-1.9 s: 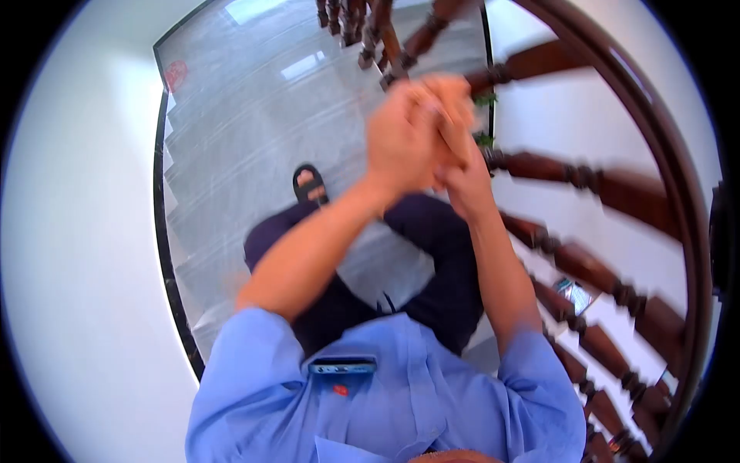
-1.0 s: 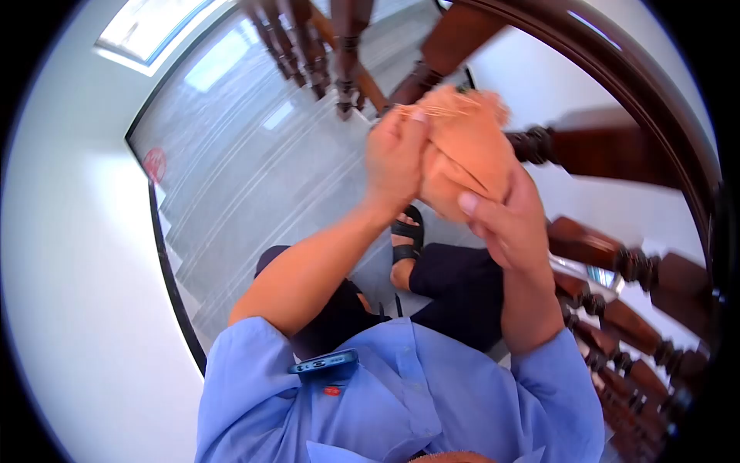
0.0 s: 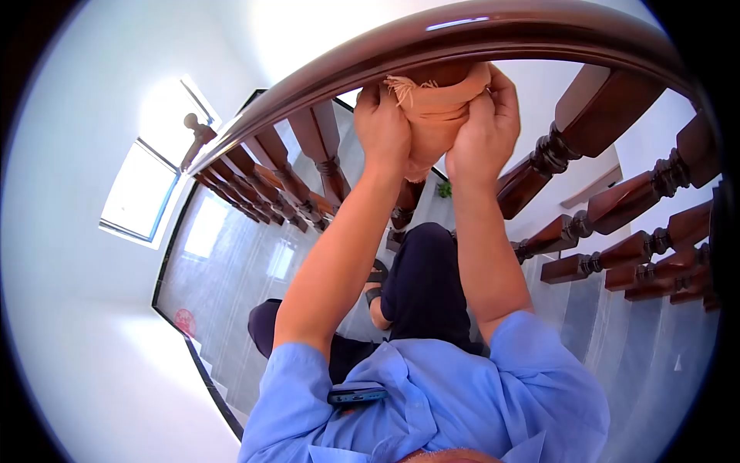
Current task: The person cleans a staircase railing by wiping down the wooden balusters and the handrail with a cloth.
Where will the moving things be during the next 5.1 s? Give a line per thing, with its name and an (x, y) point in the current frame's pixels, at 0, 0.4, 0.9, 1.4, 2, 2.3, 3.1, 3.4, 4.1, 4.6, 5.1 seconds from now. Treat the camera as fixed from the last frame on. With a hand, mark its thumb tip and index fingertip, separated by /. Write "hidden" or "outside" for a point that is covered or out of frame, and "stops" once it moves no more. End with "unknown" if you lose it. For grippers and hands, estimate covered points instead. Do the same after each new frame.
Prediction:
orange cleaning cloth: (434, 116) (429, 102) (434, 117) (422, 154) (405, 197) (402, 212) (395, 226) (394, 229) (394, 224) (399, 196) (408, 204)
left hand: (390, 77)/(395, 69) (389, 88)/(400, 83) (391, 84)/(416, 79) (393, 143)/(400, 126) (390, 190)/(397, 172) (387, 201)/(393, 182) (386, 225)/(389, 218) (384, 208)/(395, 205) (386, 209)/(397, 198) (383, 200)/(388, 184) (379, 178)/(401, 166)
right hand: (482, 79)/(474, 61) (468, 87)/(457, 52) (477, 117)/(457, 88) (449, 153)/(426, 133) (426, 190)/(410, 175) (418, 193)/(408, 183) (411, 207)/(400, 199) (406, 227)/(401, 223) (410, 216)/(404, 211) (423, 168)/(421, 157) (410, 212)/(415, 193)

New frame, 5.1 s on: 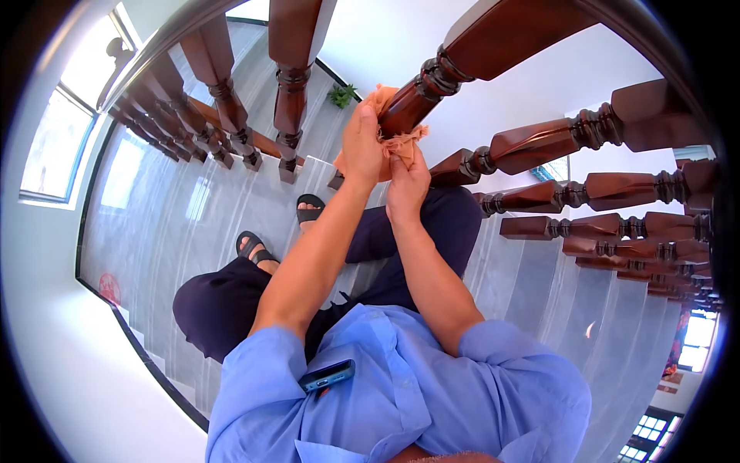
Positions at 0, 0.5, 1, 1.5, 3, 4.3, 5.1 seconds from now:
orange cleaning cloth: (391, 137) (437, 97) (452, 77) (536, 37) (303, 56) (290, 127) (285, 124)
left hand: (364, 99)/(390, 90) (410, 101)/(395, 64) (429, 57)/(438, 37) outside (229, 55)/(234, 50) (267, 123)/(282, 120) (272, 129)/(275, 119)
right hand: (390, 146)/(398, 124) (463, 81)/(465, 65) (484, 78)/(479, 42) (582, 40)/(568, 11) (344, 78)/(360, 63) (307, 126)/(304, 114) (303, 123)/(292, 116)

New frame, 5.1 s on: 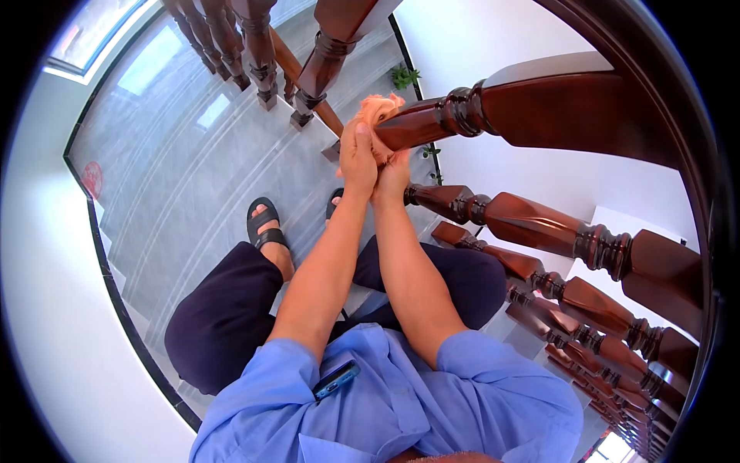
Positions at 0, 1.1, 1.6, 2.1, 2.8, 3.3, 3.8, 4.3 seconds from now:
orange cleaning cloth: (377, 123) (353, 125) (371, 128) (469, 147) (558, 131) (464, 161) (655, 323) (683, 314)
left hand: (361, 123)/(367, 109) (340, 116)/(354, 123) (351, 107)/(364, 112) (435, 129)/(437, 87) (551, 26)/(553, 35) (443, 118)/(458, 108) (700, 284)/(696, 247) (686, 326)/(693, 259)
right hand: (398, 133)/(388, 117) (370, 133)/(355, 125) (395, 127)/(387, 114) (545, 129)/(532, 90) (650, 116)/(644, 81) (462, 205)/(483, 169) (666, 325)/(671, 333) (685, 342)/(696, 294)

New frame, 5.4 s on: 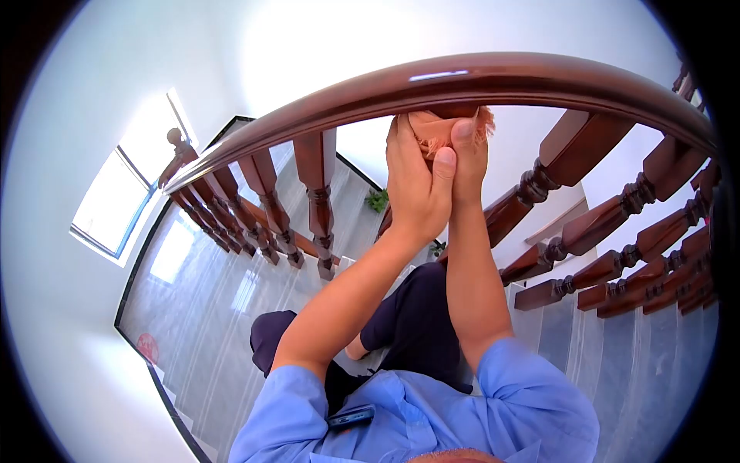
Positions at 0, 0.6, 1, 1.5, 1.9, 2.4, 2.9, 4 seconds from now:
orange cleaning cloth: (442, 132) (419, 191) (399, 232) (393, 233) (413, 251) (558, 206) (584, 171) (521, 206)
left hand: (445, 142)/(422, 111) (389, 183)/(401, 168) (375, 220)/(382, 203) (373, 228)/(376, 210) (387, 243)/(387, 236) (536, 168)/(518, 148) (560, 126)/(547, 106) (513, 206)/(508, 180)
right hand: (462, 117)/(448, 91) (396, 193)/(410, 177) (378, 234)/(385, 220) (377, 226)/(379, 210) (407, 262)/(413, 250) (560, 222)/(581, 222) (634, 172)/(614, 123) (530, 217)/(531, 188)

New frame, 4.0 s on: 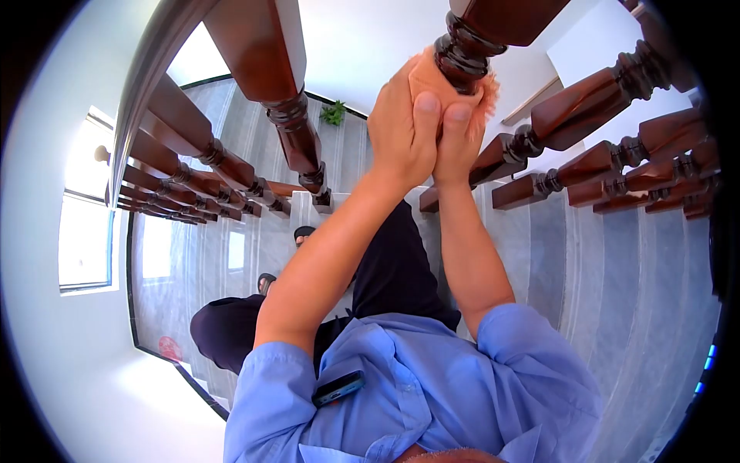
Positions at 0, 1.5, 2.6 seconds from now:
orange cleaning cloth: (451, 90) (297, 169) (291, 117)
left hand: (432, 93)/(423, 56) (211, 150)/(212, 130) (250, 113)/(273, 90)
right hand: (463, 105)/(466, 62) (328, 176)/(359, 155) (322, 89)/(289, 93)

